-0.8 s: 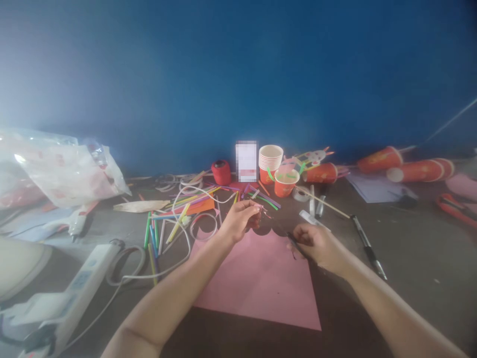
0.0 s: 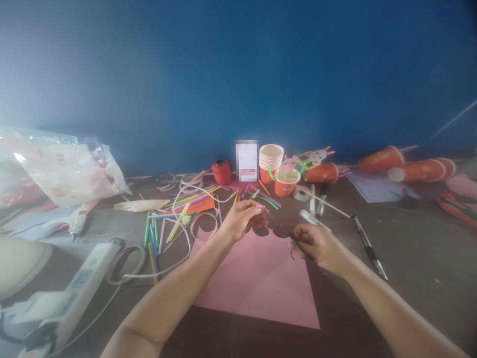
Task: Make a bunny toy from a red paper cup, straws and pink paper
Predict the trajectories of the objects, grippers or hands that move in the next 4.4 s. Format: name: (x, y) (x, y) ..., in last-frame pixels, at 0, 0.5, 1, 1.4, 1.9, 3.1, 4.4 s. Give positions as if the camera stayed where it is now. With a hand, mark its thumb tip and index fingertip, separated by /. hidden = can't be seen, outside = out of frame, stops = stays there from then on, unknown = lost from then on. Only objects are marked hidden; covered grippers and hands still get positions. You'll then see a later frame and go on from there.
black-handled scissors: (293, 238) (293, 238) (298, 237) (281, 239) (285, 247) (282, 256) (282, 256)
small pink paper cutout: (262, 211) (262, 210) (256, 205) (257, 201) (272, 216) (287, 228) (283, 232)
left hand: (263, 208)/(262, 211) (262, 209)/(260, 211) (260, 204)/(258, 204) (260, 203)/(257, 204) (274, 216)/(272, 220) (289, 229)/(287, 232) (286, 233)/(282, 229)
right hand: (286, 246)/(298, 245) (286, 247)/(300, 246) (286, 239)/(296, 239) (290, 246)/(293, 241) (293, 258)/(287, 240) (288, 232)/(290, 236) (287, 235)/(286, 236)

